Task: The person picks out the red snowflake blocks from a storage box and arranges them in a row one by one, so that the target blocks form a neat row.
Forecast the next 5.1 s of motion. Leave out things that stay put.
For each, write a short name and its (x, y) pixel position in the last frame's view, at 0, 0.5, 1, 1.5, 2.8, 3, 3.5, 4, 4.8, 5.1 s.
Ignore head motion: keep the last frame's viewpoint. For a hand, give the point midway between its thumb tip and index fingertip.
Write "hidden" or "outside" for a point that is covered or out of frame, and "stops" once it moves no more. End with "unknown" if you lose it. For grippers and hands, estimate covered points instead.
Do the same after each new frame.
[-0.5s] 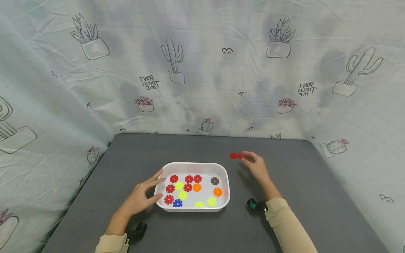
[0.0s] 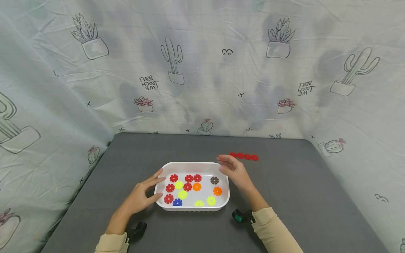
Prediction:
red snowflake block: (197, 178) (197, 178) (197, 178) (197, 178) (199, 182) (198, 181) (199, 184) (201, 180) (224, 166) (241, 161)
right hand: (217, 164) (196, 167) (194, 173) (194, 177) (195, 183) (195, 184) (195, 184) (196, 180) (223, 164) (241, 160)

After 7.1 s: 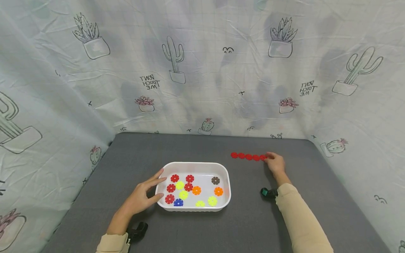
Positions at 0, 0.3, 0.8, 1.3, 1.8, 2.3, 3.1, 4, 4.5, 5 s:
right hand: (266, 157) (267, 155) (254, 155) (229, 158) (200, 168) (184, 175) (184, 185) stops

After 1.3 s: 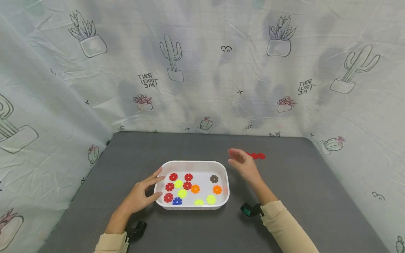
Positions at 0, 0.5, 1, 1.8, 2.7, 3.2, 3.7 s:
right hand: (228, 157) (199, 167) (182, 174) (183, 184) stops

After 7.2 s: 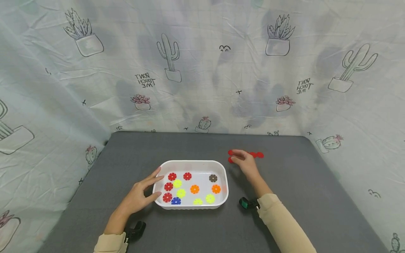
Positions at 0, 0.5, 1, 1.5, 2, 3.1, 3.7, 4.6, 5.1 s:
red snowflake block: (187, 176) (187, 176) (187, 176) (187, 176) (187, 176) (188, 178) (188, 178) (194, 169) (219, 158)
right hand: (230, 155) (215, 160) (189, 166) (183, 171) (185, 175) (183, 182) (183, 181) (191, 169) (218, 158)

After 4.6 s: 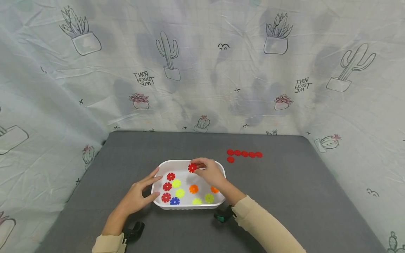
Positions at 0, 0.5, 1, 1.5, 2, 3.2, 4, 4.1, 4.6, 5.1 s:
red snowflake block: (192, 168) (218, 157) (234, 158) (239, 160) stops
right hand: (190, 168) (217, 157) (234, 157) (239, 159) (239, 158) (203, 163) (160, 195) (160, 197) (160, 201) (160, 201)

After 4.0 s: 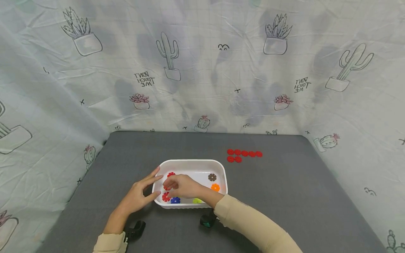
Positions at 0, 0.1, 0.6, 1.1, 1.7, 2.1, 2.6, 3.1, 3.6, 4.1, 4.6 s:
red snowflake block: (166, 197) (166, 197) (166, 197) (167, 197) (166, 197) (165, 198) (167, 194) (173, 186) (190, 166) (221, 158) (241, 161)
right hand: (162, 193) (162, 195) (162, 199) (161, 199) (160, 199) (159, 198) (162, 194) (170, 187) (188, 165) (221, 158) (242, 161)

